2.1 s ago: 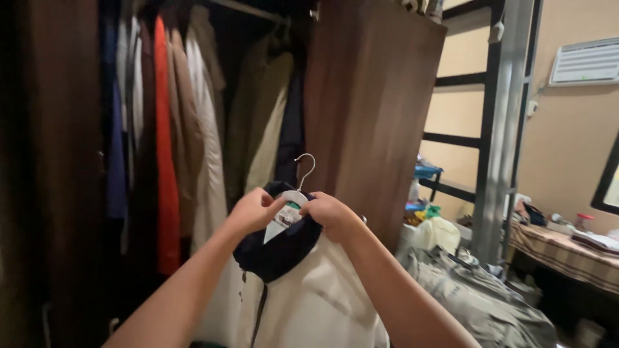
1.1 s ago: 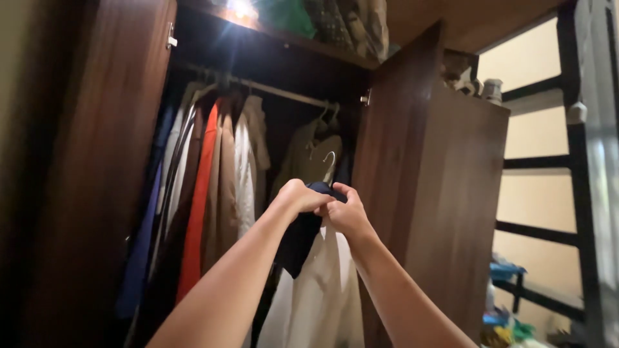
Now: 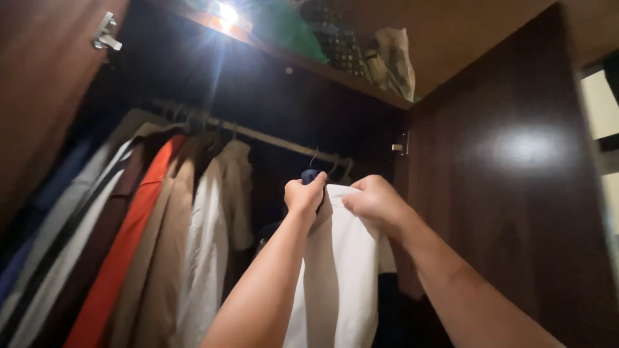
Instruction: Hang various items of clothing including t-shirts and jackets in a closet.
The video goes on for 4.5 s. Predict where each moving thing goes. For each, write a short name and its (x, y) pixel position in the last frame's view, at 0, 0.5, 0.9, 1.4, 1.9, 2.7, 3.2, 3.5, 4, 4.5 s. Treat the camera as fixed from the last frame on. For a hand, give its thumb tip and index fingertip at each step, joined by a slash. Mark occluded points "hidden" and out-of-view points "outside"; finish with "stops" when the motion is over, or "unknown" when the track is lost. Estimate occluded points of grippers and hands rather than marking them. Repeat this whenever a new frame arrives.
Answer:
white and navy jacket on a hanger: (339, 285) (336, 235) (341, 241) (339, 255) (324, 275) (295, 336) (307, 339) stops
left hand: (324, 175)/(317, 188) (342, 158)/(341, 155) (346, 178)/(336, 170) (354, 187)/(329, 164) (354, 208)/(336, 199) (344, 253)/(312, 248) (372, 304)/(328, 289) outside/(366, 336) outside outside
right hand: (345, 202)/(342, 204) (357, 175)/(359, 177) (354, 186)/(361, 186) (358, 196)/(379, 189) (354, 225)/(369, 211) (347, 279)/(352, 275) (377, 327)/(375, 315) outside outside outside

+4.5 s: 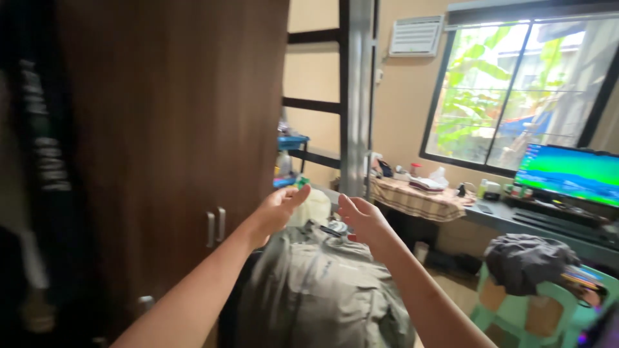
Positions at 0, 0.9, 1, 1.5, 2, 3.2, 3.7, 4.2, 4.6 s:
olive zip jacket on a black hanger: (324, 295) (324, 295) (324, 295) (324, 295) (335, 287) (326, 294) (326, 298) (327, 302) (327, 308)
left hand: (308, 187)/(307, 198) (338, 229)/(330, 233) (337, 232)/(328, 235) (332, 251)/(324, 250) (334, 252)/(332, 247) (330, 267)/(327, 250) (331, 265)/(328, 256) (330, 266)/(323, 258) (327, 266)/(321, 257)
right hand: (342, 197)/(339, 205) (371, 249)/(368, 248) (370, 253)/(367, 251) (363, 262)/(361, 261) (351, 261)/(349, 259) (333, 276)/(341, 263) (337, 269)/(343, 263) (334, 267)/(340, 267) (334, 268)/(340, 268)

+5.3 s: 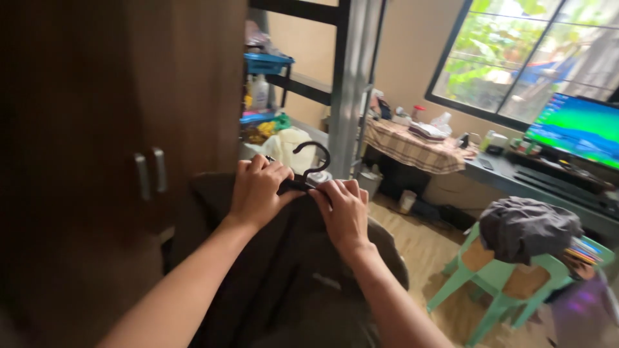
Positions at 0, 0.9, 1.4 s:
olive zip jacket on a black hanger: (290, 276) (232, 290) outside
left hand: (301, 195)/(289, 180) (193, 188)/(186, 185) (253, 252)/(240, 223)
right hand: (311, 192)/(319, 190) (236, 206)/(241, 198) (255, 245)/(258, 235)

